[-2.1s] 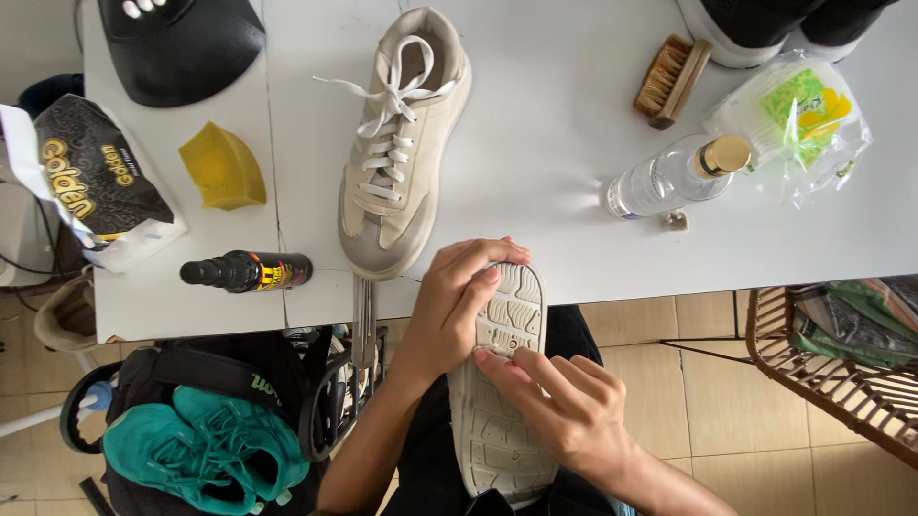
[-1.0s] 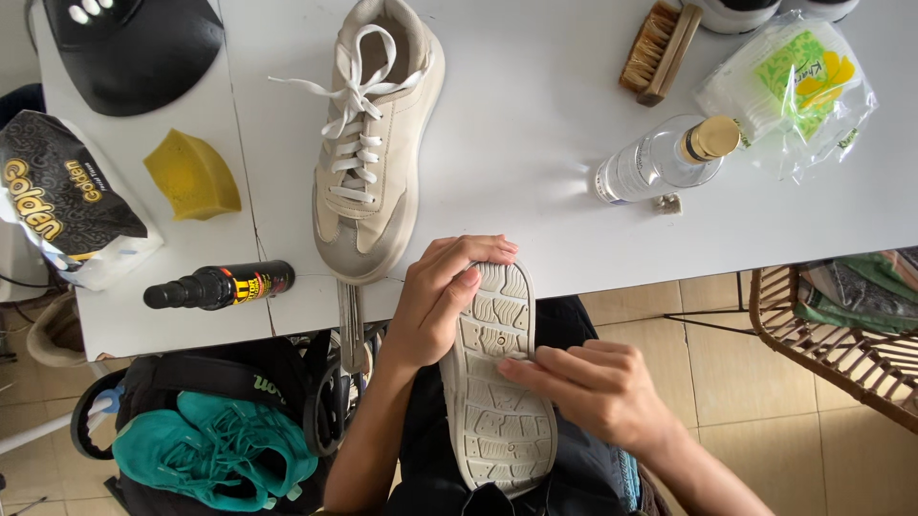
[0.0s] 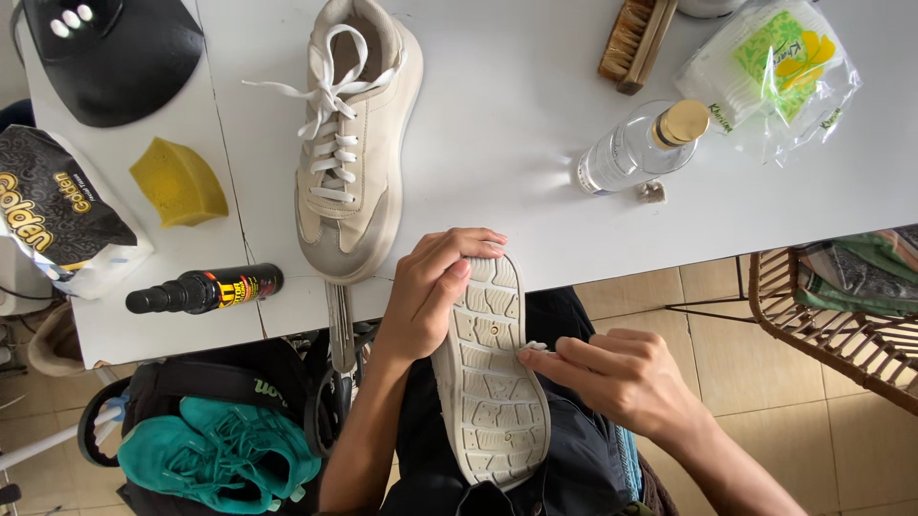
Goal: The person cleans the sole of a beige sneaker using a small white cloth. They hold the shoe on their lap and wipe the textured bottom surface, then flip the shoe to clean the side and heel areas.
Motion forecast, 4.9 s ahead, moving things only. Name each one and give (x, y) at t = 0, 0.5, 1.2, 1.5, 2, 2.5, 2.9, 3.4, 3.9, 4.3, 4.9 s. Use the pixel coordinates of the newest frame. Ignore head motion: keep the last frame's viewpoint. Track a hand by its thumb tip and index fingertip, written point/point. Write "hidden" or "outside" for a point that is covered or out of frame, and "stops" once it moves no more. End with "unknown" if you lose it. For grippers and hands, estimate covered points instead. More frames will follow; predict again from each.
beige sneaker with grooved sole: (491, 373) (488, 376) (481, 379) (479, 378) (480, 393) (487, 393) (489, 387) (487, 384) stops
small white cloth: (534, 347) (517, 348) (501, 328) (465, 317) (516, 284) (511, 302) (514, 297) (515, 295) (522, 299) (502, 295) (497, 296)
left hand: (462, 261)/(499, 260) (457, 263)/(494, 263) (452, 287)/(493, 257) (455, 274)/(493, 251) (461, 284)/(510, 253) (525, 338)/(512, 279) (506, 300)/(506, 292) (503, 298)/(507, 297) (511, 307)/(513, 295) (508, 320)/(500, 291) (476, 299)/(488, 298)
right hand: (574, 342)/(527, 350) (551, 341)/(509, 349) (544, 325)/(500, 331) (524, 321)/(459, 322) (529, 287)/(516, 277) (525, 300)/(525, 290) (521, 299)/(520, 282) (532, 286)/(521, 296) (513, 306)/(527, 303) (514, 303)/(505, 301) (521, 293)/(512, 301)

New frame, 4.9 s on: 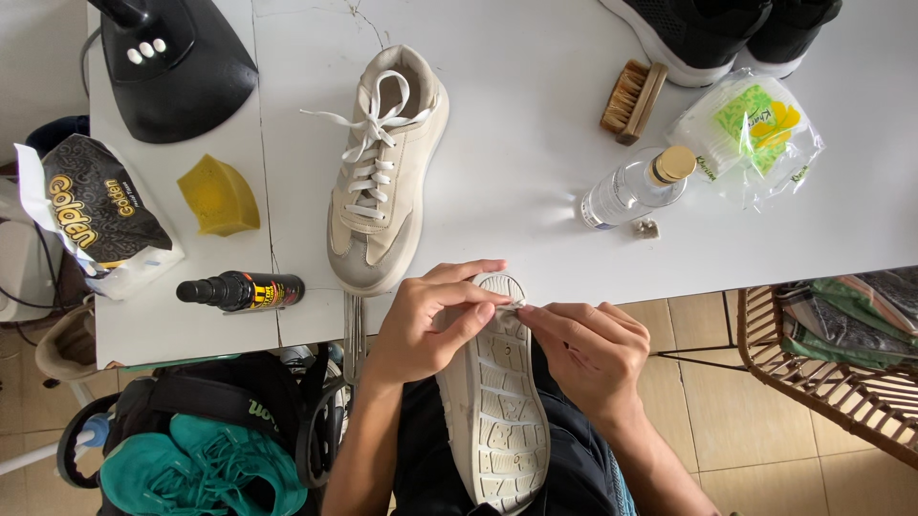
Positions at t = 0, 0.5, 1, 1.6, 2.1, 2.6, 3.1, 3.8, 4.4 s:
beige sneaker with grooved sole: (493, 394) (497, 394) (494, 386) (488, 382) (490, 380) (490, 386) (491, 390) (494, 396) (476, 416)
small white cloth: (511, 308) (511, 306) (511, 336) (488, 333) (522, 339) (493, 333) (509, 334) (543, 341) (493, 352)
left hand: (492, 309)/(502, 311) (516, 328)/(503, 317) (504, 300)/(521, 274) (479, 383)/(503, 277) (481, 372)/(500, 273) (484, 383)/(500, 274) (486, 378)/(500, 278) (482, 389)/(505, 282) (417, 291)/(501, 313)
right hand: (532, 307)/(523, 313) (522, 312)/(504, 313) (540, 335)/(511, 335) (522, 333)/(489, 337) (547, 337)/(526, 341) (529, 329)/(495, 336) (531, 328)/(510, 339) (552, 335)/(537, 343) (531, 341)/(496, 353)

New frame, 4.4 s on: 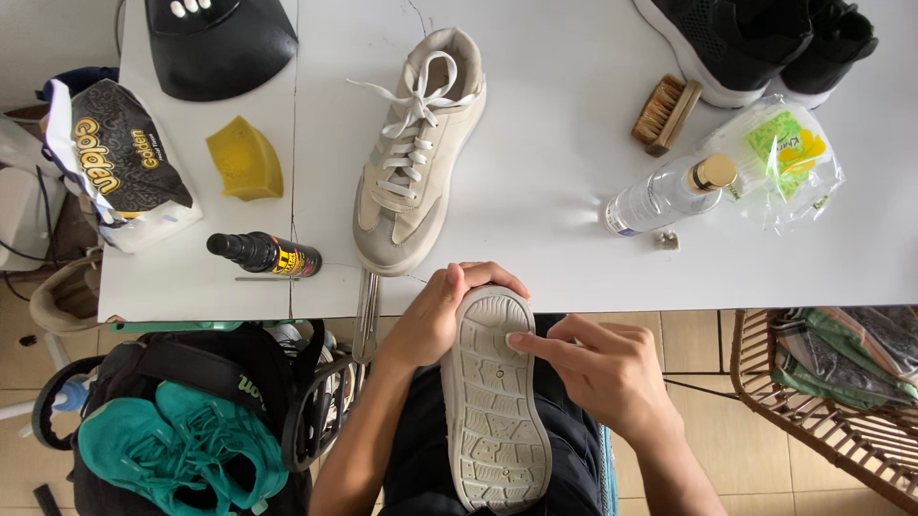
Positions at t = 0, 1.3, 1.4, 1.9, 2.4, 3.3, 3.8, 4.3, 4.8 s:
beige sneaker with grooved sole: (496, 398) (502, 378) (503, 376) (509, 374) (498, 380) (499, 382) (507, 375) stops
small white cloth: (514, 340) (498, 305) (486, 298) (488, 300) (480, 298) (494, 304) (513, 308) (555, 315) (536, 314)
left hand: (454, 266)/(525, 302) (479, 263)/(535, 281) (473, 264)/(532, 279) (473, 264)/(529, 274) (454, 258)/(525, 272) (470, 254)/(527, 271) (483, 256)/(530, 271) stops
right hand: (552, 333)/(518, 340) (524, 307)/(500, 301) (513, 301)/(486, 298) (522, 304)/(489, 296) (518, 306)/(481, 304) (527, 298)/(499, 307) (536, 302)/(510, 311) (588, 301)/(558, 316) (561, 313)/(540, 319)

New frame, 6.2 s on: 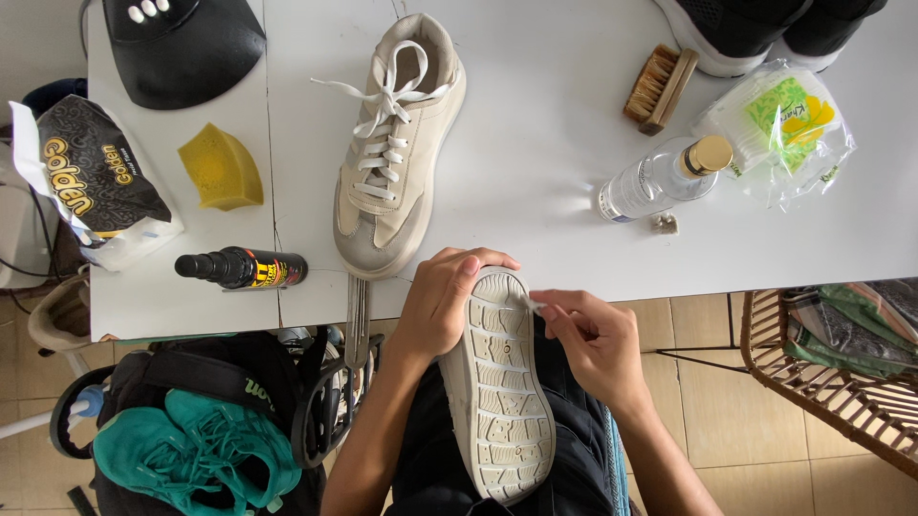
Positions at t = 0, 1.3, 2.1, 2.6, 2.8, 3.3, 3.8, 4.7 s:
beige sneaker with grooved sole: (498, 384) (502, 356) (502, 358) (505, 361) (504, 364) (501, 372) (502, 374) (502, 380)
small white cloth: (534, 304) (514, 298) (515, 300) (514, 271) (538, 279) (525, 298) (534, 292) (525, 286)
left hand: (464, 256)/(517, 266) (478, 252)/(517, 264) (475, 252)/(517, 263) (488, 257)/(521, 263) (481, 280)/(526, 253) (528, 311)/(524, 279) (531, 325)/(523, 284) (519, 301)/(516, 289)
right hand: (548, 308)/(535, 297) (531, 303)/(514, 296) (542, 306)/(516, 300) (532, 282)/(515, 274) (541, 280)/(531, 273) (533, 306)/(527, 294) (546, 299)/(548, 303) (544, 298)/(533, 300)

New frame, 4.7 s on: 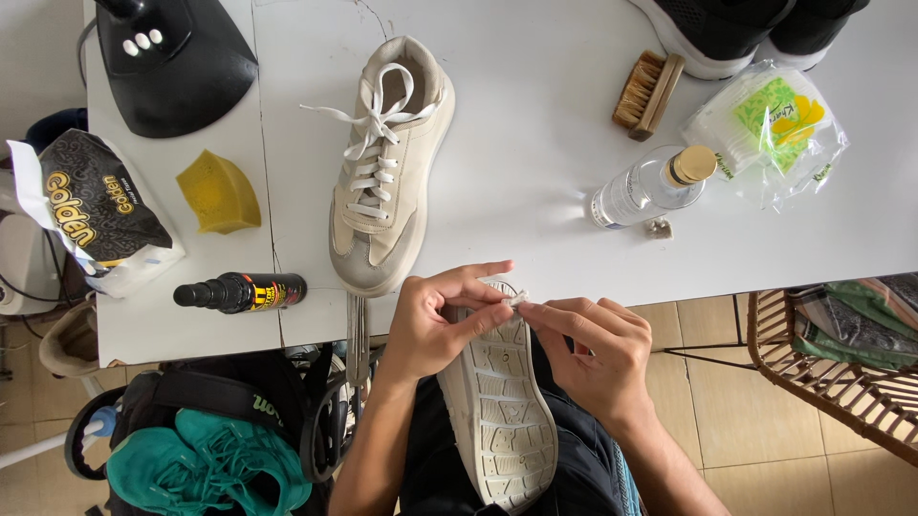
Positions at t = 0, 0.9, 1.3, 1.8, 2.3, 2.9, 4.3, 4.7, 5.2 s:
beige sneaker with grooved sole: (496, 394) (498, 392) (494, 387) (493, 382) (495, 381) (498, 375) stops
small white cloth: (516, 300) (496, 317) (484, 316) (486, 335) (506, 315) (512, 336) (530, 317) (524, 340) (521, 338)
left hand: (511, 315)/(508, 303) (484, 270)/(521, 277) (475, 262)/(514, 277) stops
right hand: (536, 311)/(524, 314) (517, 316)/(498, 316) (515, 316)/(486, 316) (527, 339)/(485, 334) (521, 318)/(508, 314) (536, 337)/(510, 337) (543, 322)/(529, 317) (531, 334)/(521, 339) (534, 332)/(518, 342)

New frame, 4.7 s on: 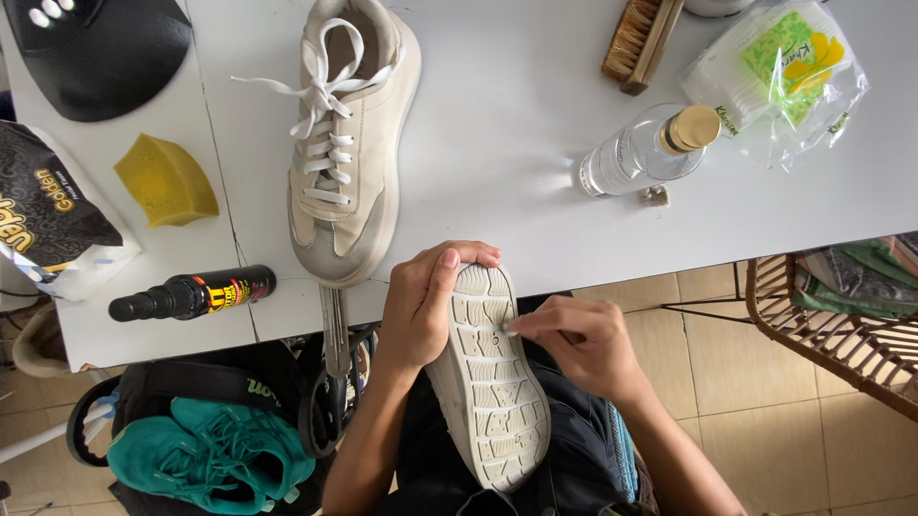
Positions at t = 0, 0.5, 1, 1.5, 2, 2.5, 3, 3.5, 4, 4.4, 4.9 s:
beige sneaker with grooved sole: (488, 377) (486, 377) (486, 391) (496, 398) (492, 396) (490, 398) (489, 394) (490, 388) stops
small white cloth: (509, 328) (505, 326) (461, 324) (525, 316) (514, 325) (513, 305) (497, 300) (507, 321) (499, 347) (487, 331) (506, 340)
left hand: (448, 250)/(495, 266) (446, 249)/(494, 265) (449, 256)/(497, 260) (520, 343)/(505, 323) (522, 346)/(506, 303) (521, 340)/(506, 310) (488, 313)/(491, 304) (510, 343)/(495, 318) (471, 288)/(496, 244) (471, 266)/(507, 254) (467, 265)/(507, 260)
right hand: (516, 321)/(506, 328) (519, 319)/(503, 330) (481, 318)/(462, 327) (524, 319)/(521, 302) (520, 326)/(525, 315) (524, 305)/(515, 319) (527, 308)/(511, 311) (518, 329)/(503, 339) (508, 354)/(499, 345) (512, 334)/(493, 330) (530, 349)/(504, 339)

